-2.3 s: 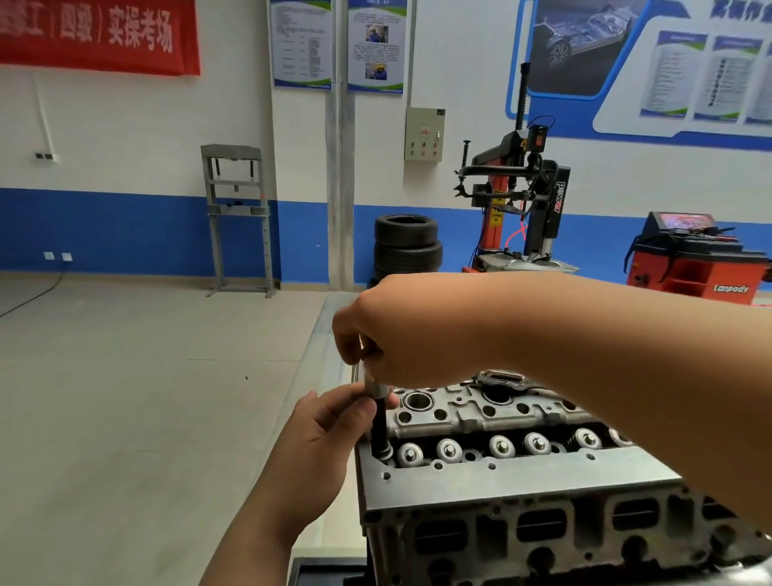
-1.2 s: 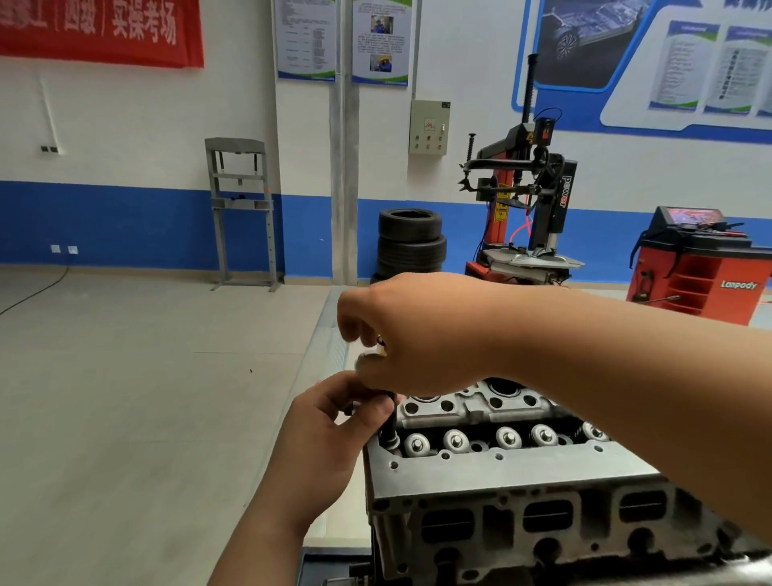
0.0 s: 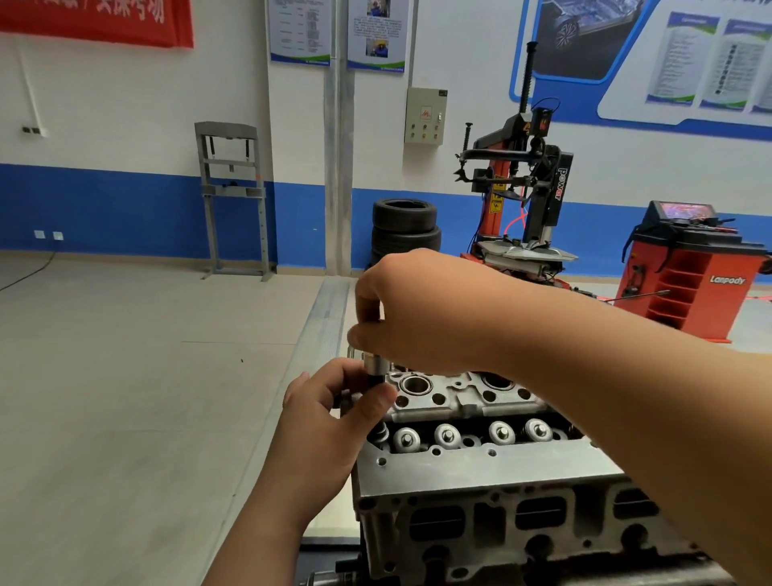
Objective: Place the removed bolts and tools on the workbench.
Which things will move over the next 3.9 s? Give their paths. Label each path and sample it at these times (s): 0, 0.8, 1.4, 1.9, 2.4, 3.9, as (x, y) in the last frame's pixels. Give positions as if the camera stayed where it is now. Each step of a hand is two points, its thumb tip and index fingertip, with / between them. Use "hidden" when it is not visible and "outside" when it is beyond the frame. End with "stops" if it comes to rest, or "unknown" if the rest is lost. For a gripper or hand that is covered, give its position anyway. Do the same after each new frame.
left hand: (397, 386)/(390, 372) (390, 395)/(383, 389) (386, 394)/(388, 380) (373, 379)/(400, 365) (390, 398)/(387, 376) (399, 379)/(396, 372)
right hand: (341, 319)/(365, 322) (313, 310)/(386, 319) (321, 342)/(350, 317) (341, 338)/(335, 307) (345, 334)/(355, 340) (335, 325)/(364, 326)

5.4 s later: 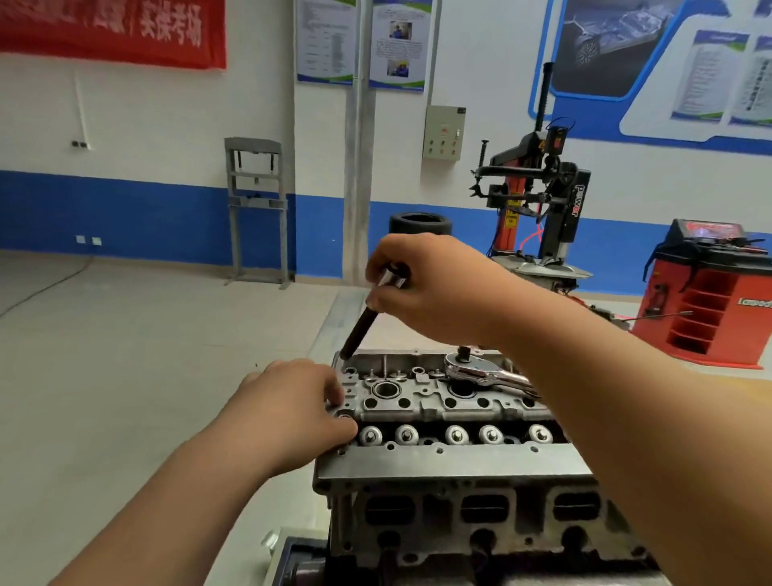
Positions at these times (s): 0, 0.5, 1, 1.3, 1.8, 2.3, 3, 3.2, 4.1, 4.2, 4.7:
long black bit socket with chrome end: (369, 314) (526, 333) (616, 328) (655, 335) (685, 385) (675, 385) (671, 378) (687, 388) (687, 389) (680, 388) (680, 391)
ratchet wrench with red handle: (521, 383) (521, 383) (559, 395) (541, 373) (541, 366) stops
left hand: (360, 419)/(341, 403) (362, 405)/(354, 399) (530, 386)/(523, 362) (526, 374)/(490, 363) (620, 359)/(618, 352) (668, 395)/(661, 397) (693, 401)/(661, 383) (699, 409)/(671, 397) (705, 406)/(677, 403) (698, 403)/(673, 396) (704, 401)/(672, 395)
right hand: (366, 287)/(365, 277) (545, 305)/(541, 306) (647, 310)/(636, 328) (692, 309)/(678, 331) (675, 333)/(686, 348) (646, 353)/(660, 361) (645, 326)/(690, 355) (661, 340)/(721, 361) (662, 342)/(702, 359) (674, 350)/(677, 361) (655, 337)/(711, 354)

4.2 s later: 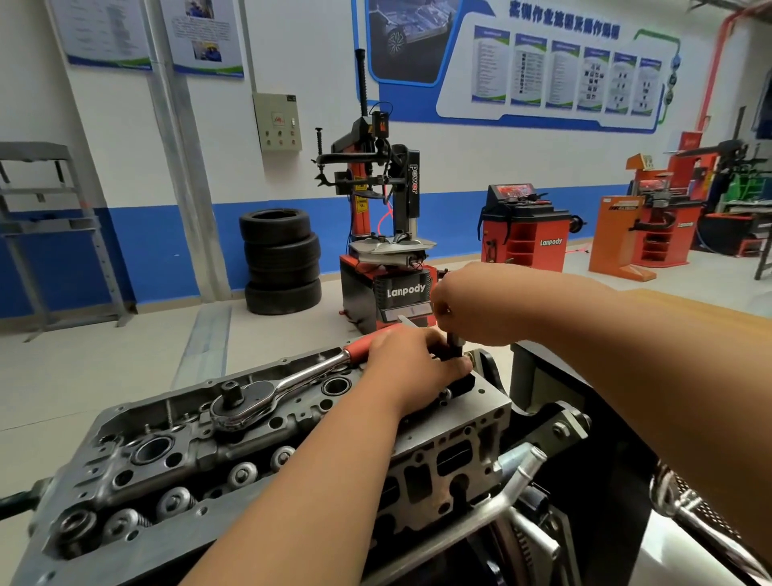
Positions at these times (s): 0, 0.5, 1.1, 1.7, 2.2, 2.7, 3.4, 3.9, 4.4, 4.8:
left hand: (469, 355)/(455, 353) (472, 352)/(456, 352) (468, 353)/(450, 351) (476, 350)/(459, 353) (466, 355)/(466, 353) (472, 354)/(451, 366) (473, 344)/(472, 353) (466, 349)/(443, 358) (469, 353)/(466, 359) (474, 350)/(469, 354)
right hand: (443, 314)/(448, 322) (427, 306)/(463, 311) (408, 309)/(443, 308) (444, 315)/(454, 303) (464, 307)/(437, 318) (450, 293)/(445, 314) (461, 300)/(447, 313) (440, 300)/(444, 312) (469, 289)/(437, 317) (464, 299)/(446, 310)

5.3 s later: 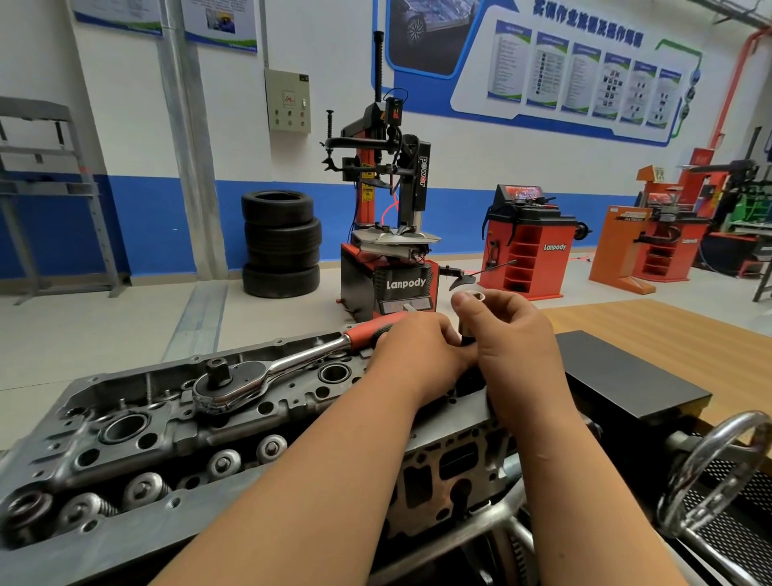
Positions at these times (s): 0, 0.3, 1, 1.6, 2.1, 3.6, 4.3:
left hand: (476, 347)/(459, 356) (479, 345)/(483, 350) (474, 348)/(479, 354) (471, 348)/(478, 342) (468, 346)/(470, 342) (487, 337)/(458, 339) (495, 347)/(463, 354)
right hand: (457, 289)/(463, 291) (492, 292)/(462, 299) (490, 287)/(472, 279) (464, 293)/(475, 291) (465, 292)/(476, 295) (434, 274)/(487, 293) (431, 286)/(478, 294)

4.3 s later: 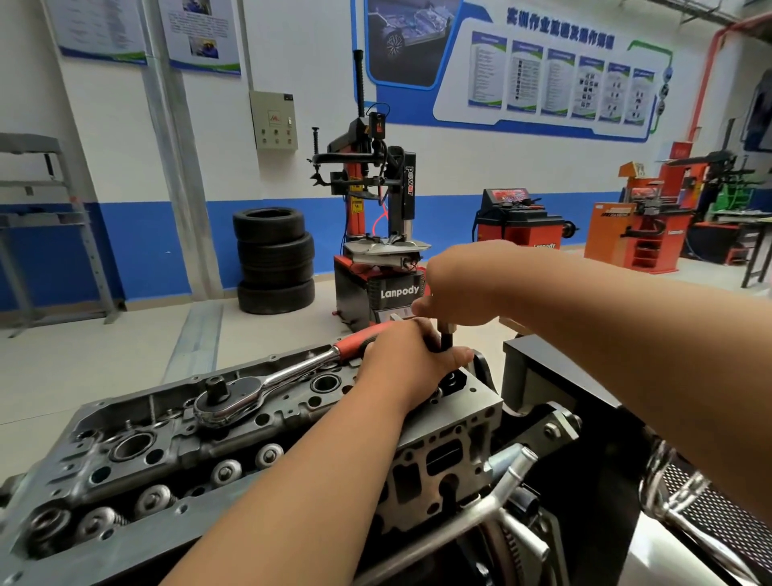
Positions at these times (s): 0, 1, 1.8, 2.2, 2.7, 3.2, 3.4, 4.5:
left hand: (474, 349)/(445, 358) (456, 355)/(457, 349) (461, 375)/(450, 364) (459, 368)/(449, 356) (460, 374)/(443, 338) (462, 373)/(445, 339) (462, 373)/(447, 340) (462, 372)/(450, 361)
right hand: (410, 296)/(453, 302) (438, 318)/(444, 324) (413, 305)/(458, 302) (430, 304)/(422, 304) (448, 300)/(437, 307) (425, 293)/(451, 297) (453, 304)/(423, 289) (417, 286)/(442, 289)

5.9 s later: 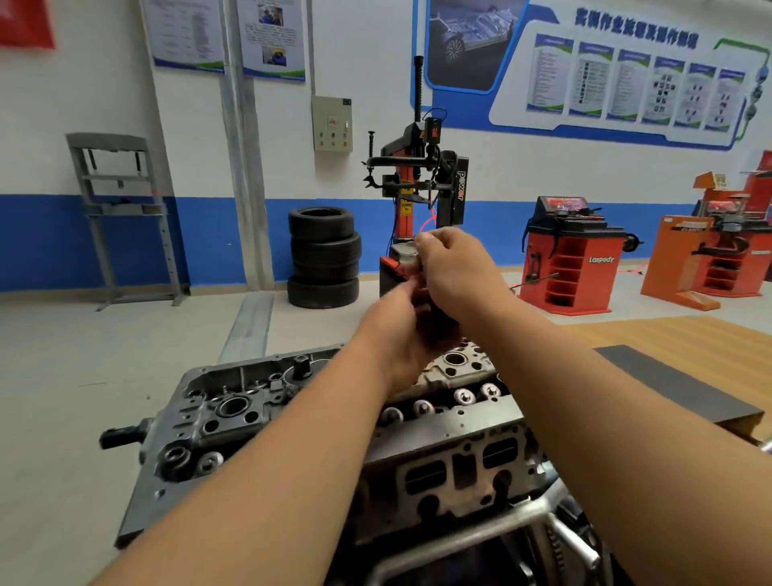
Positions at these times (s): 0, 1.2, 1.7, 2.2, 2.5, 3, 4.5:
long black bit socket with chrome end: (425, 290) (294, 313) (687, 432) outside outside outside hidden
ratchet wrench with red handle: (328, 370) (389, 322) outside outside outside outside hidden
left hand: (430, 282)/(458, 286) (313, 293)/(326, 314) (702, 328)/(730, 374) outside outside outside (211, 465)/(219, 405)
right hand: (420, 233)/(408, 249) (388, 319)/(396, 338) outside outside outside outside (494, 391)/(506, 374)

